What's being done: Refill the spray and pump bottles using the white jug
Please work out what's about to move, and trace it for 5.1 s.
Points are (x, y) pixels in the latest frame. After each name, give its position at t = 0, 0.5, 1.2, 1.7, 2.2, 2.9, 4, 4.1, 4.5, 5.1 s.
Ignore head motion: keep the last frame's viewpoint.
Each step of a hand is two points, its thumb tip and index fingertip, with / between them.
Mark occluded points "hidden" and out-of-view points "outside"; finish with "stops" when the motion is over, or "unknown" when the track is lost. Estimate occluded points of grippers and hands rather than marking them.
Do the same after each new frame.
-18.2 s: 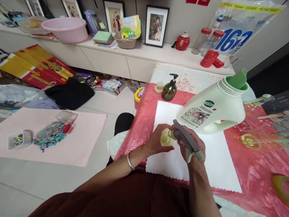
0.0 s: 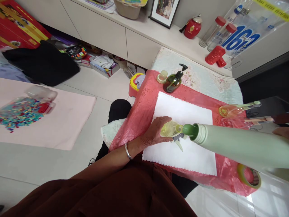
translucent yellow spray bottle: (169, 130) (169, 129) (167, 126) (164, 126) (166, 125) (166, 126) (168, 127) stops
grey trigger spray head: (178, 139) (178, 139) (178, 139) (178, 139) (178, 139) (178, 137) outside outside (212, 131) (194, 128)
white jug with green spout: hidden hidden (245, 101) (261, 97) (214, 99) (210, 102) stops
left hand: (174, 143)/(173, 120) (174, 143)/(173, 119) (172, 137)/(167, 115) (170, 133)/(164, 115) (169, 134)/(166, 115) (172, 135)/(165, 115) (173, 140)/(168, 117) (173, 141)/(168, 117) (173, 141)/(168, 117) (173, 143)/(170, 117)

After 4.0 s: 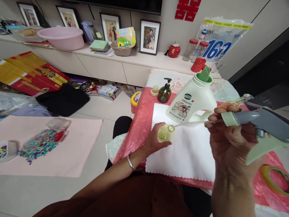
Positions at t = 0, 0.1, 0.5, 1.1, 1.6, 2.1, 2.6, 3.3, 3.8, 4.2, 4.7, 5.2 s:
grey trigger spray head: (264, 124) (263, 122) (193, 124) (181, 126) (179, 128) (178, 126) (171, 124) (172, 126) stops
left hand: (172, 145)/(164, 124) (172, 145)/(164, 124) (172, 146)/(164, 124) (172, 148)/(166, 123) (172, 147)/(166, 123) (174, 146)/(167, 124) (175, 144)/(170, 128) (173, 143)/(167, 125) (168, 142)/(166, 125) (168, 142)/(166, 124) (169, 135)/(167, 125) (165, 135)/(165, 123)
right hand: (227, 123)/(229, 107) (224, 123)/(227, 106) (181, 127)/(181, 118) (172, 130)/(172, 122) (171, 130)/(171, 122) (171, 131)/(171, 121) (169, 129)/(170, 123) (170, 131)/(171, 125) (172, 131)/(168, 123) (169, 131)/(170, 124) (171, 134)/(170, 126) (172, 134)/(170, 127)

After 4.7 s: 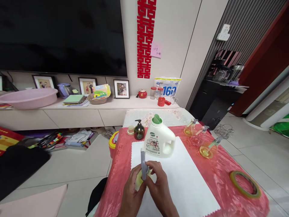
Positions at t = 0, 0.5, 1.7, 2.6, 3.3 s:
grey trigger spray head: (144, 166) (146, 166) (147, 166) (143, 173) (141, 166)
left hand: (146, 177)/(144, 166) (144, 177)/(142, 163) (142, 179)/(142, 167) (141, 180)/(139, 163) (142, 177)/(139, 164)
right hand: (148, 175)/(144, 167) (148, 174)/(144, 168) (142, 175)/(142, 167) stops

